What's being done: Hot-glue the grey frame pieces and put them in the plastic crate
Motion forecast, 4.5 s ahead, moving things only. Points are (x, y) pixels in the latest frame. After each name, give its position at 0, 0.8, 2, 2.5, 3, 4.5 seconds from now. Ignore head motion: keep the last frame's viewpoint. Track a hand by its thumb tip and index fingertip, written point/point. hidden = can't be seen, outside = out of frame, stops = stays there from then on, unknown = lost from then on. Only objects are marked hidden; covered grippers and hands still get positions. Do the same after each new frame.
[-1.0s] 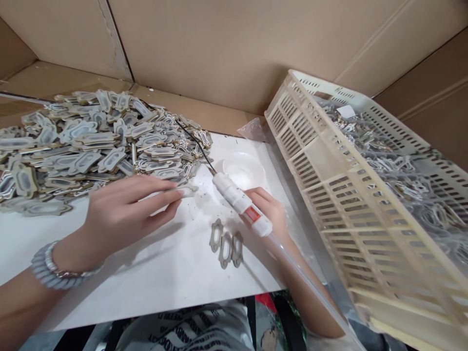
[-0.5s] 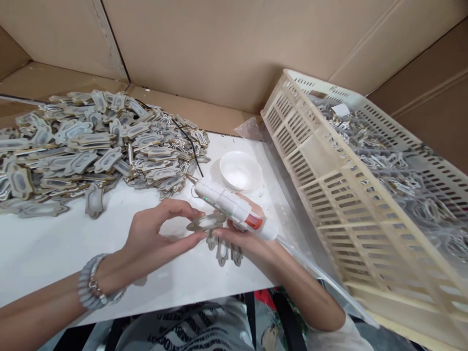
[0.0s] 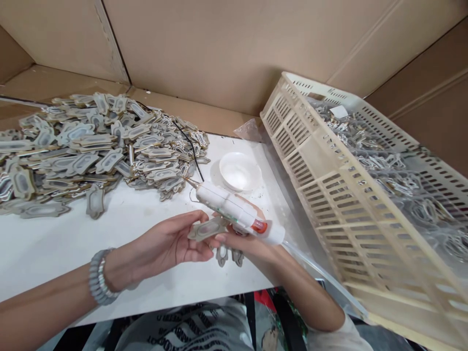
white hot glue gun: (234, 210) (238, 216) (230, 224) (230, 220) (242, 208) (267, 185)
grey frame piece: (207, 229) (156, 181) (163, 198) (159, 195) (154, 200) hidden
left hand: (208, 214)/(209, 226) (167, 193)/(159, 173) (171, 202)/(164, 187) (170, 199)/(162, 187) (170, 204)/(149, 194) (201, 227)/(230, 224)

